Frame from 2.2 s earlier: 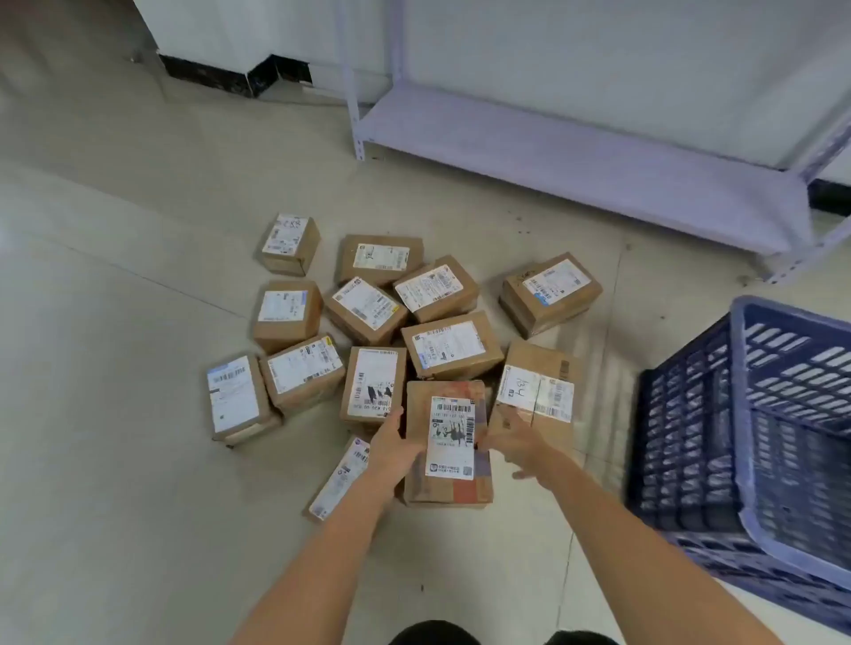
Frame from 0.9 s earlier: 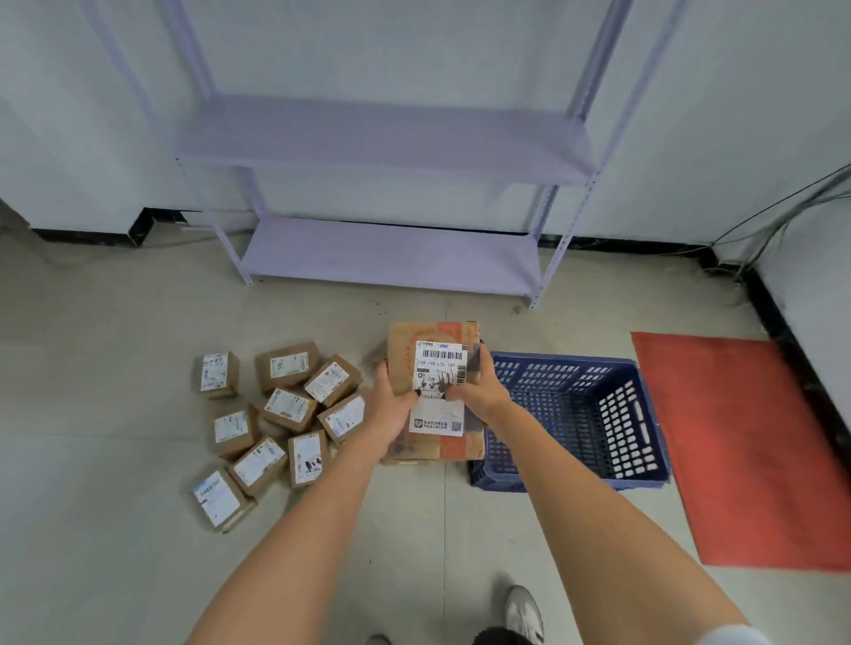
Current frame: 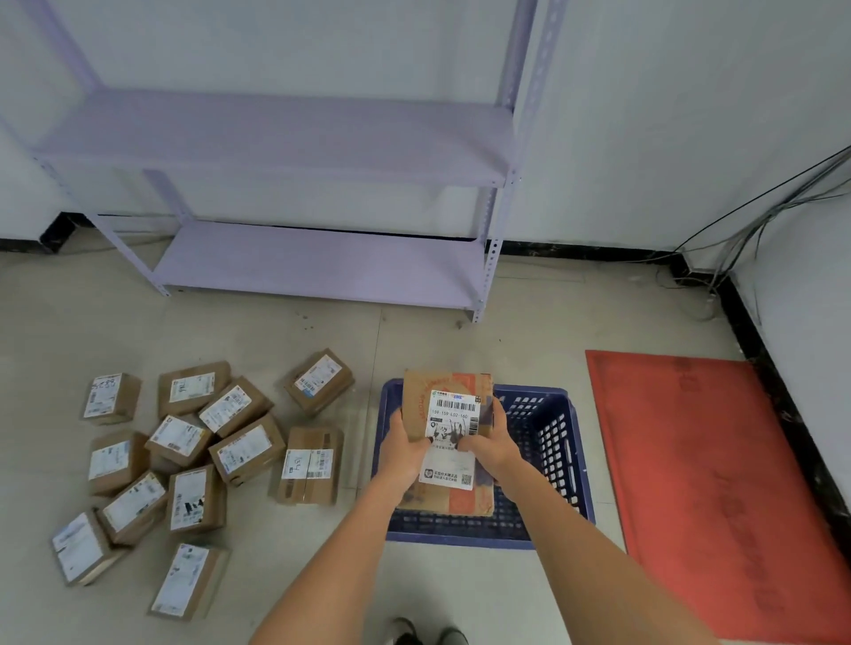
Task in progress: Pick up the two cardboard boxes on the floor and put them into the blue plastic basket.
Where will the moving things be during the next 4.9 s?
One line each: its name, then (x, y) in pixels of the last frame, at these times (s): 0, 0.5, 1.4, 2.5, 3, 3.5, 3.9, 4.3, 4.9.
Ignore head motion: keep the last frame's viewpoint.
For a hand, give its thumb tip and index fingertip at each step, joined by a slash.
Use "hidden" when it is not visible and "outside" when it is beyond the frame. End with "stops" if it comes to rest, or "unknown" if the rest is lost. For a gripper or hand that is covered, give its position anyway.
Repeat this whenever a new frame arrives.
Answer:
cardboard box with orange stripe: (448, 442) (436, 448) (417, 445) (422, 441) (422, 441) (422, 441) (422, 441) (422, 441) hidden
cardboard box marked 134: (310, 465) (310, 465) (310, 465) (310, 465) (310, 464) (309, 464) (293, 442) (361, 427) (432, 455)
left hand: (431, 432)/(414, 405) (418, 448)/(408, 424) (412, 447)/(400, 434) (291, 465)/(286, 450) (292, 468)/(287, 461) (286, 472)/(283, 461) (266, 452)/(255, 433) (331, 441)/(320, 417) (419, 467)/(402, 446)
right hand: (458, 450)/(492, 403) (446, 453)/(465, 424) (425, 444)/(445, 429) (309, 459)/(318, 440) (306, 473)/(318, 461) (307, 470)/(320, 456) (288, 454)/(307, 434) (357, 440)/(382, 416) (446, 463)/(459, 443)

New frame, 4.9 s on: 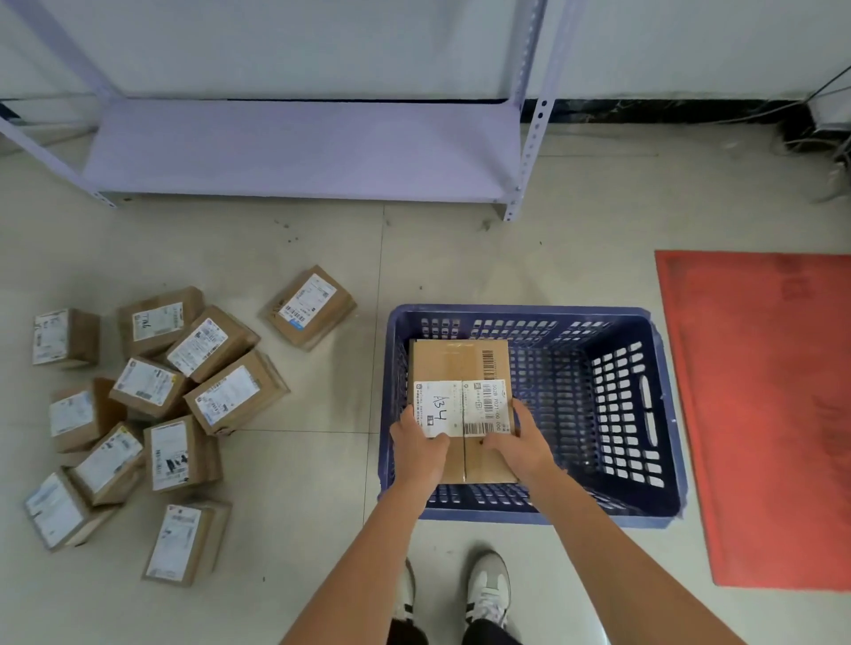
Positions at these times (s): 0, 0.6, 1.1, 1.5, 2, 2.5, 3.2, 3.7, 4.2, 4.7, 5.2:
cardboard box marked 134: (461, 410) (444, 388) (442, 378) (441, 376) (437, 382) stops
cardboard box with lavender-marked label: (233, 392) (233, 392) (233, 392) (233, 392) (233, 392) (233, 392) (234, 393) (242, 395) (207, 381) (257, 349) (473, 370)
left hand: (444, 435)/(419, 404) (438, 399)/(407, 378) (432, 398)/(411, 372) (427, 391)/(425, 377) (365, 399)/(353, 377) (183, 435)/(189, 414) (181, 403)/(181, 391) (192, 393)/(185, 379) (137, 376)/(126, 321) (183, 325)/(202, 273) (451, 341)/(454, 293)
right hand: (486, 435)/(502, 400) (457, 407)/(478, 378) (436, 403)/(476, 375) (456, 403)/(473, 375) (395, 404)/(417, 363) (201, 425)/(240, 384) (235, 392)/(263, 367) (244, 398)/(262, 383) (191, 398)/(253, 351) (224, 394)/(276, 366) (495, 417)/(518, 393)

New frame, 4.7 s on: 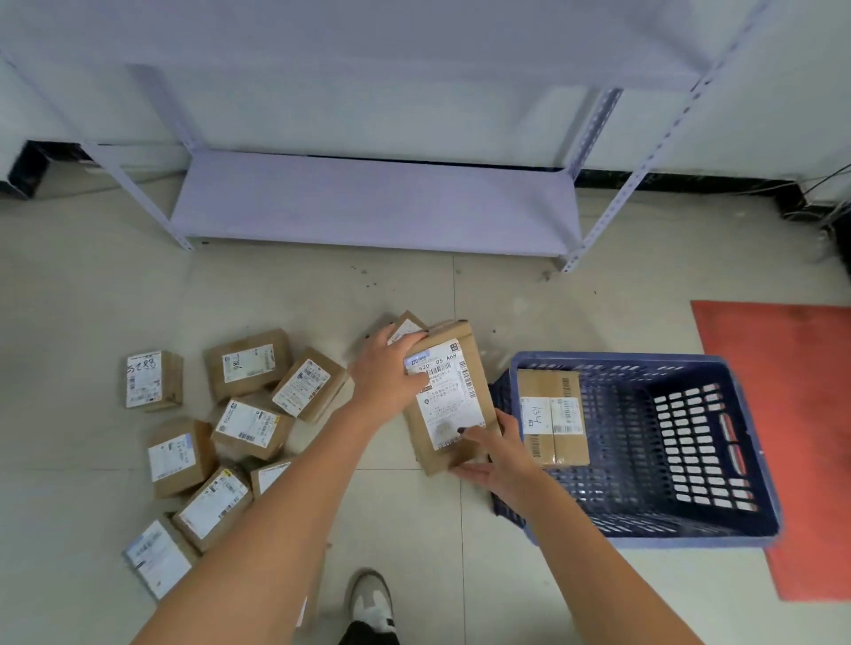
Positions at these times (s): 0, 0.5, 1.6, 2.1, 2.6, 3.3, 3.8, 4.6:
cardboard box with lavender-marked label: (447, 395) (630, 412) (618, 421) (591, 416) stops
cardboard box with blue-cornered label and handwriting: (406, 328) (406, 328) (406, 328) (406, 328) (406, 328) (406, 328) (406, 328) (402, 349)
left hand: (420, 377)/(423, 332) (637, 390)/(631, 350) (631, 436)/(598, 407) (608, 432)/(585, 405) (612, 432)/(592, 412) (541, 419)/(516, 388) (358, 443)/(345, 413) (378, 372)/(365, 350)
right hand: (457, 437)/(477, 411) (670, 452)/(672, 430) (641, 447)/(639, 431) (606, 438)/(604, 424) (610, 433)/(609, 417) (567, 413)/(567, 382) (391, 430)/(404, 397) (406, 379)/(423, 361)

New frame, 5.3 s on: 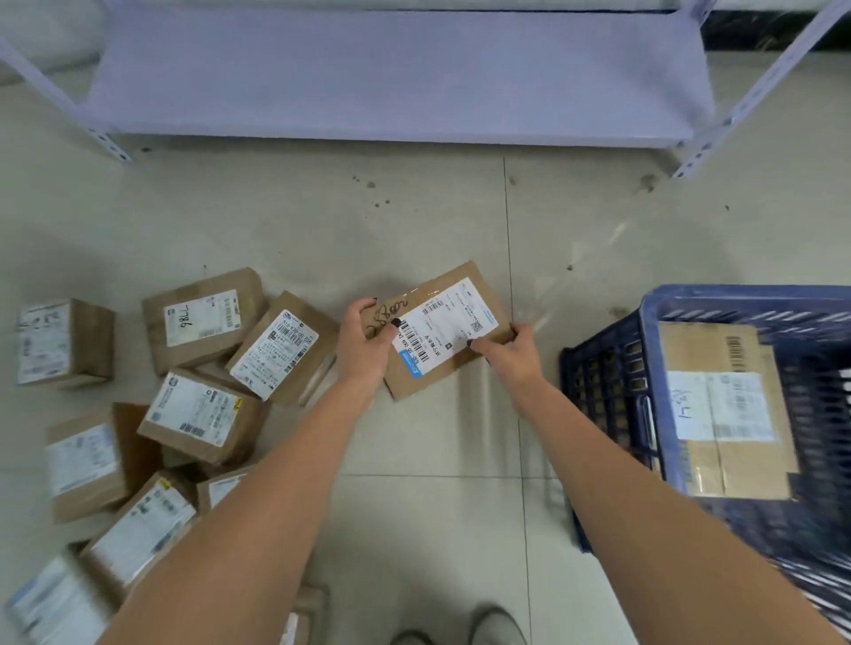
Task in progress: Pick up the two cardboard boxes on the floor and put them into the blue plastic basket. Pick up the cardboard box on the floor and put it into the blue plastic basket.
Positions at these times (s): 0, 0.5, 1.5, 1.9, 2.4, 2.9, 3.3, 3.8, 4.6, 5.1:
cardboard box with blue-cornered label and handwriting: (437, 328) (569, 354) outside (806, 420) (791, 401) (833, 401) stops
cardboard box with black scribbles on label: (223, 489) (223, 489) (223, 489) (223, 489) (223, 489) (223, 489) (223, 489) (223, 489) (223, 489) (255, 513)
left hand: (394, 324)/(380, 298) (551, 297)/(542, 258) outside outside/(800, 422) outside/(821, 404) outside/(836, 423) outside outside/(633, 625) outside/(148, 618) (231, 553)/(220, 528)
right hand: (470, 344)/(497, 326) (717, 415)/(723, 378) outside outside outside outside outside outside/(767, 591) (270, 632)/(298, 559) (255, 557)/(283, 503)

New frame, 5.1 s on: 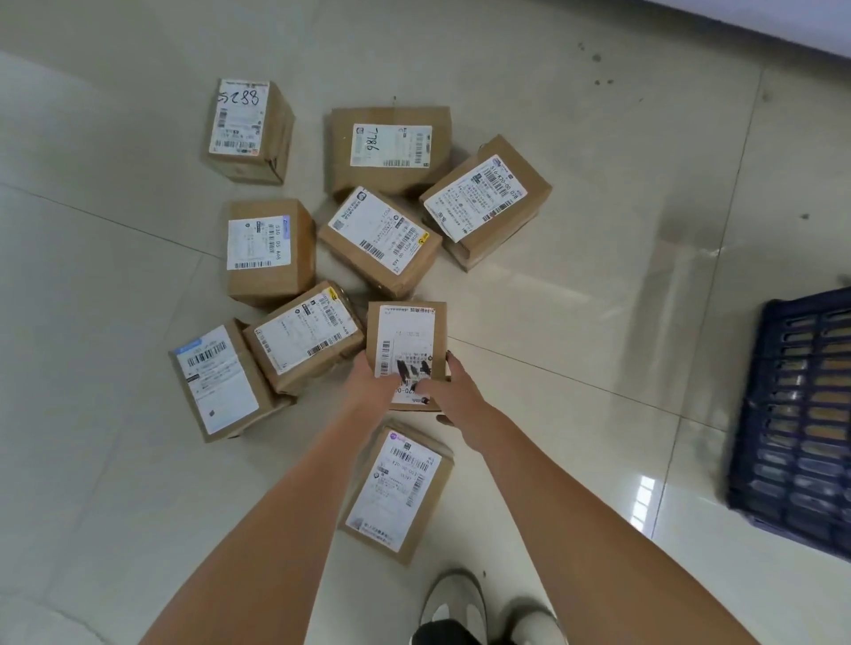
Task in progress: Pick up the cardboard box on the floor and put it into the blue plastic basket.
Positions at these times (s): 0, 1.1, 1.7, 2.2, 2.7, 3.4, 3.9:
cardboard box with black scribbles on label: (407, 354) outside outside outside outside outside outside
left hand: (395, 377)/(376, 354) outside outside outside outside outside outside
right hand: (417, 389)/(439, 353) outside outside outside outside outside unknown

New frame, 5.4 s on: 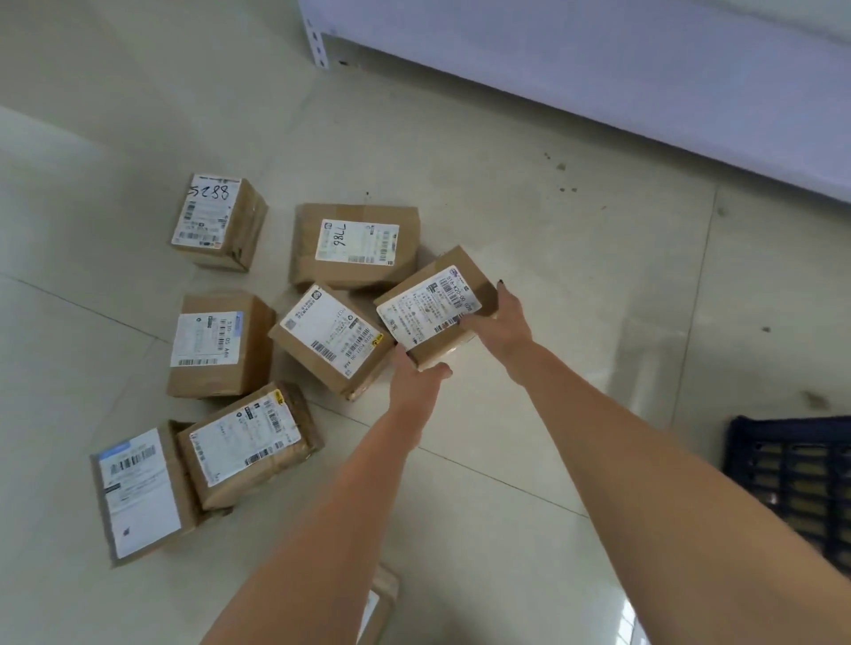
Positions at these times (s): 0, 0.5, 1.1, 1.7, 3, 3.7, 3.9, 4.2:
cardboard box with densely printed label: (435, 306) (526, 415) outside outside outside outside stops
left hand: (447, 371)/(417, 337) (545, 447)/(492, 365) outside unknown
right hand: (461, 318)/(501, 283) (592, 476)/(658, 400) outside outside outside outside outside unknown

